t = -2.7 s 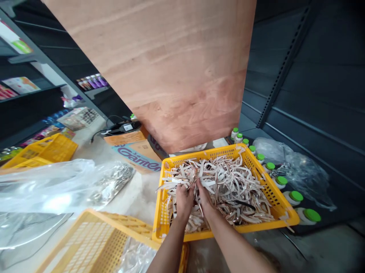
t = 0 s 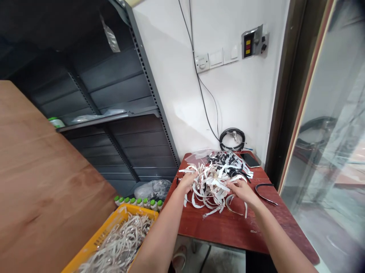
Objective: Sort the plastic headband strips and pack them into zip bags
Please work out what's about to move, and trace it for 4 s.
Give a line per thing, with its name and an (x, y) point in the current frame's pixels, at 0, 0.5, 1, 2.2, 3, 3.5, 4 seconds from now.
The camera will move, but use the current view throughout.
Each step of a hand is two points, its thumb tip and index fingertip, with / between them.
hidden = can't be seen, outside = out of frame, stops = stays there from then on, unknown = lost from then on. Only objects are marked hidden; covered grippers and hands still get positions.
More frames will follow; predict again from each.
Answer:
single white plastic headband strip: hidden (236, 202) (239, 203) (231, 202) (216, 216) (198, 221) (198, 220)
left hand: (198, 171)/(198, 171) (191, 192)/(192, 187) (188, 210)/(184, 202) (198, 191)/(188, 182) (205, 215)/(209, 216) (194, 213)/(192, 210) (194, 213)/(192, 206)
right hand: (226, 183)/(226, 185) (234, 206)/(232, 203) (244, 212)/(242, 205) (236, 206)/(233, 203) (222, 219)/(221, 217) (228, 214)/(225, 211) (229, 202)/(226, 204)

